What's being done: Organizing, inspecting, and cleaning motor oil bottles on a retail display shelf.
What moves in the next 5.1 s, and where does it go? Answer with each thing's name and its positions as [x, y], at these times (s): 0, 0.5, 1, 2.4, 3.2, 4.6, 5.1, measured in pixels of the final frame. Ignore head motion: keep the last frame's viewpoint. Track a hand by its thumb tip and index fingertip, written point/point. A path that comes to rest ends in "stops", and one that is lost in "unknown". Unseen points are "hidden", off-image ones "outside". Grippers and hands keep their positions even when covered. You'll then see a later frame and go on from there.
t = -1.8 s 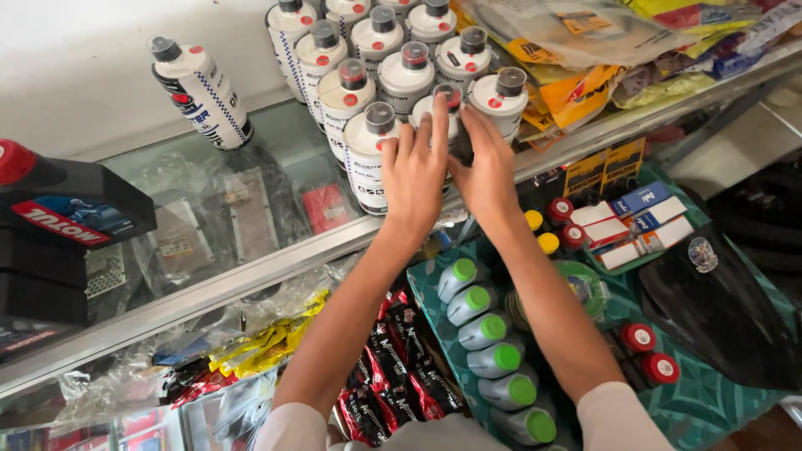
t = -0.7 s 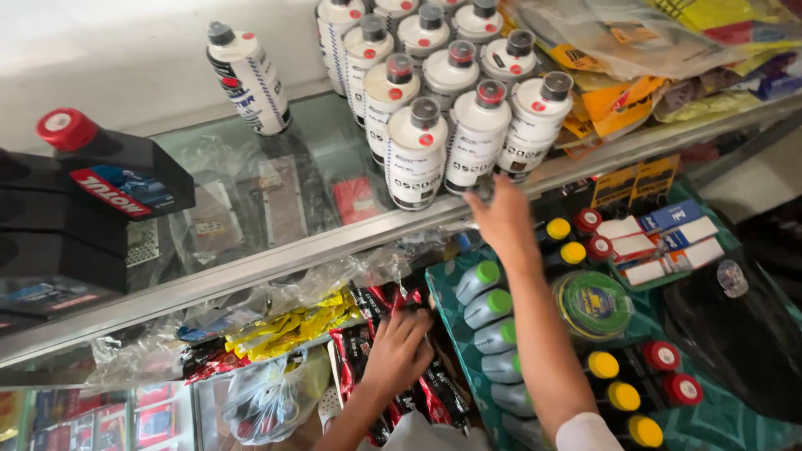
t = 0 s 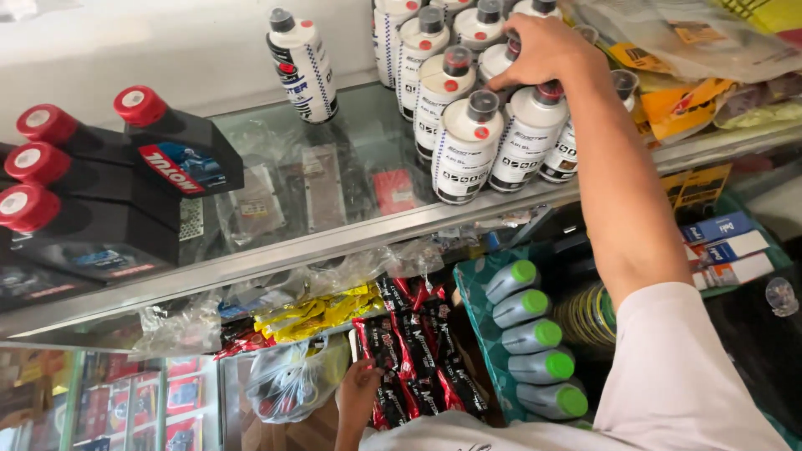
white motor oil bottle with blue checkered stripe: [500, 66] [519, 44] [542, 39] [402, 376] [346, 371] [355, 375] [363, 373]
left hand: [376, 376]/[374, 362] [379, 373]/[343, 354] [410, 319]/[387, 322] [409, 392]/[399, 352] [348, 388]/[346, 362] [357, 384]/[362, 362] [354, 375]/[370, 353]
right hand: [493, 94]/[509, 29] [521, 40]/[549, 1] [572, 17]/outside [382, 423]/[402, 323] outside/[337, 399] outside/[339, 376] [341, 422]/[361, 326]

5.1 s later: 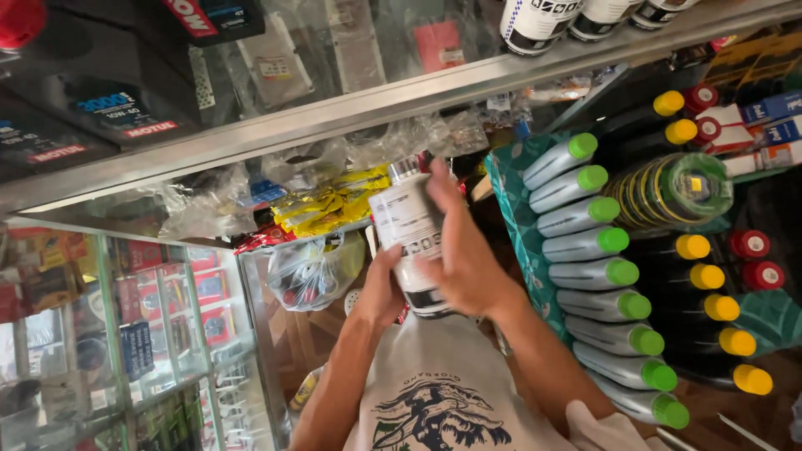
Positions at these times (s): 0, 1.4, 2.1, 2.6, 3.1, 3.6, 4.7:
white motor oil bottle with blue checkered stripe: [414, 241] [409, 244] [417, 242] [419, 248] [409, 246] [393, 246] [400, 240]
left hand: [397, 247]/[408, 230] [388, 237]/[408, 242] [395, 239]/[405, 231] [401, 233]/[406, 231] [392, 236]/[403, 234] [365, 226]/[397, 233] [383, 227]/[391, 223]
right hand: [417, 272]/[434, 178] [420, 322]/[424, 244] [431, 278]/[434, 205] [436, 295]/[446, 220] [416, 324]/[419, 255] [409, 282]/[426, 206] [395, 323]/[398, 260]

